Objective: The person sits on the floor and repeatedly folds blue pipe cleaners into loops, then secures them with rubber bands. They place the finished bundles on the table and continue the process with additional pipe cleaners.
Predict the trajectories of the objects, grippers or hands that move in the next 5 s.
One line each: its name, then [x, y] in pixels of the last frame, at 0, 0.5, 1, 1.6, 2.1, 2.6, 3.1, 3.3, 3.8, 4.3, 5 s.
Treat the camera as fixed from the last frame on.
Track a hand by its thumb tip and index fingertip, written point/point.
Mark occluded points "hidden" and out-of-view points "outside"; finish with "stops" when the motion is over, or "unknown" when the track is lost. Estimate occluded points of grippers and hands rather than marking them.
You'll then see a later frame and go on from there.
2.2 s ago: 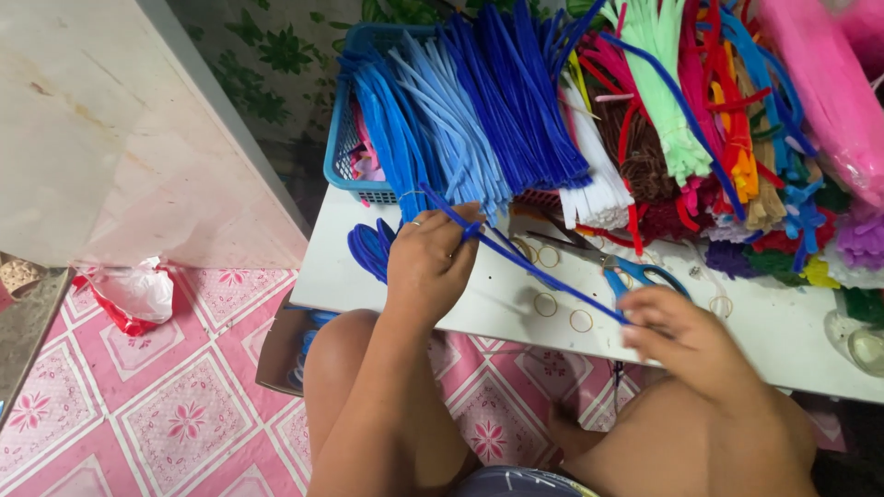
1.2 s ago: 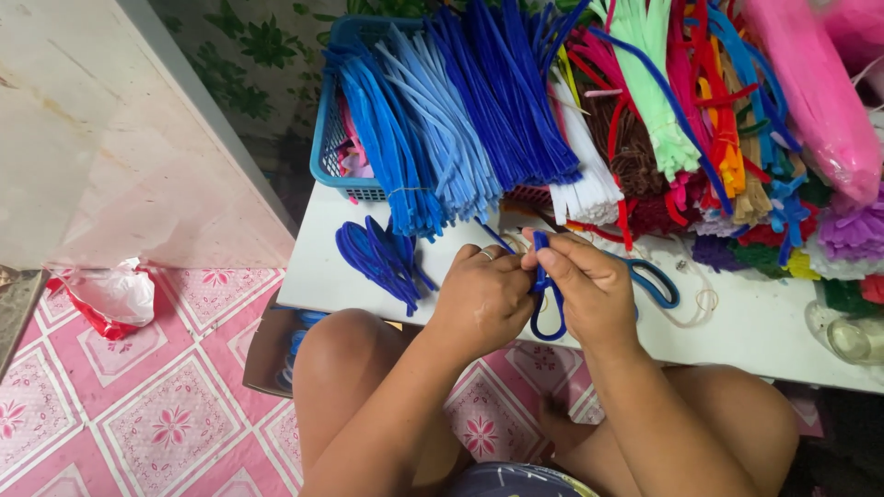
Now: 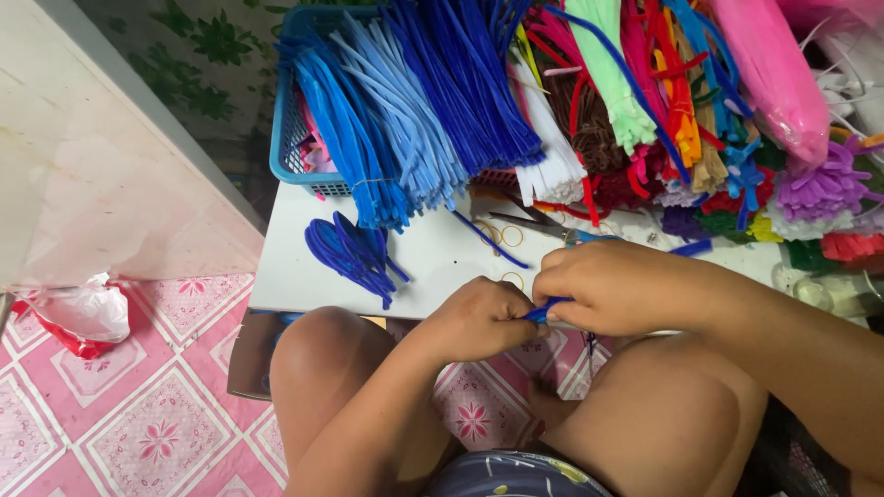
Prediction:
blue pipe cleaner loop bundle: [544, 312] [524, 301] [517, 316] [528, 322] [544, 294] [541, 275] [530, 277] [531, 274] [536, 266] [539, 255] [516, 261]
left hand: [539, 328]/[511, 344] [529, 314]/[532, 314] [526, 307]/[530, 316] [541, 321]/[548, 323] [539, 299]/[534, 307] [546, 298]/[540, 298] [523, 276]/[520, 279] [524, 268]/[520, 271] [506, 255]/[508, 245] [516, 268]/[510, 272] [505, 272]/[501, 214]
right hand: [551, 316]/[547, 306] [546, 306]/[555, 305] [544, 302]/[549, 300] [560, 314]/[551, 312] [563, 286]/[552, 289] [548, 283]/[558, 287] [551, 280]/[549, 284] [540, 281]/[539, 281] [550, 262]/[553, 261] [546, 264]/[544, 279] [500, 294]/[508, 313]

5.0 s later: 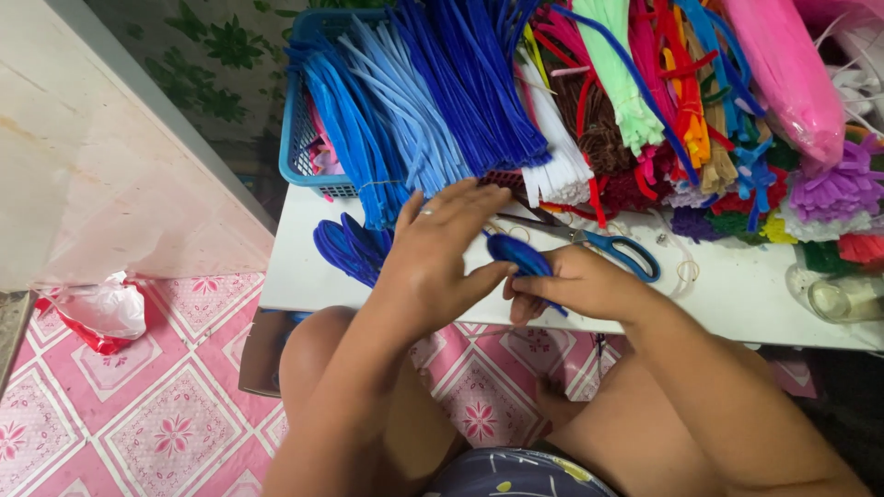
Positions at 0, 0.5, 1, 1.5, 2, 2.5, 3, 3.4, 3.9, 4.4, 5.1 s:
blue pipe cleaner loop bundle: [522, 258] [539, 268] [519, 299] [509, 296] [510, 299] [517, 280] [543, 280] [524, 273] [508, 262] [515, 272] [511, 251]
left hand: [510, 269]/[506, 211] [514, 275]/[509, 285] [545, 303]/[553, 322] [538, 298]/[546, 313] [542, 288]/[553, 297] [544, 271]/[556, 280] [545, 290]/[524, 308] [522, 283]/[513, 291] [512, 264]/[504, 290] [530, 272]/[518, 299] [493, 266]/[509, 210]
right hand: [506, 292]/[514, 310] [556, 282]/[569, 286] [559, 283]/[527, 259] [549, 276]/[541, 265] [547, 273]/[547, 268] [566, 228]/[560, 222] [543, 257]/[545, 258] [536, 267]/[545, 269] [537, 266]/[536, 265] [533, 267]/[531, 261] [539, 277]/[546, 286]

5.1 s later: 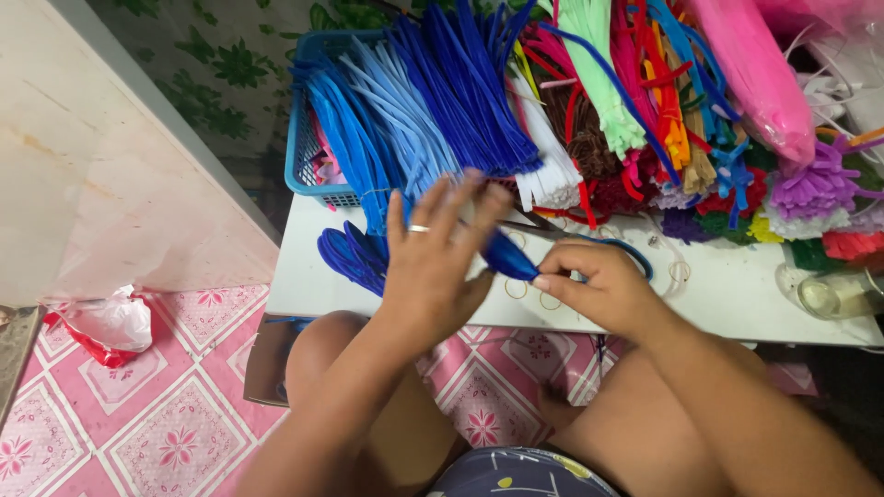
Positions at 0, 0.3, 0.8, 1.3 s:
blue pipe cleaner loop bundle: [508, 257] [499, 260] [512, 270] [516, 283]
left hand: [491, 272]/[505, 217] [515, 269]/[511, 280] [533, 273]/[520, 289] [532, 290]/[536, 300]
right hand: [536, 282]/[544, 290] [518, 292]/[525, 293] [525, 238]/[519, 233] [537, 254]/[522, 247]

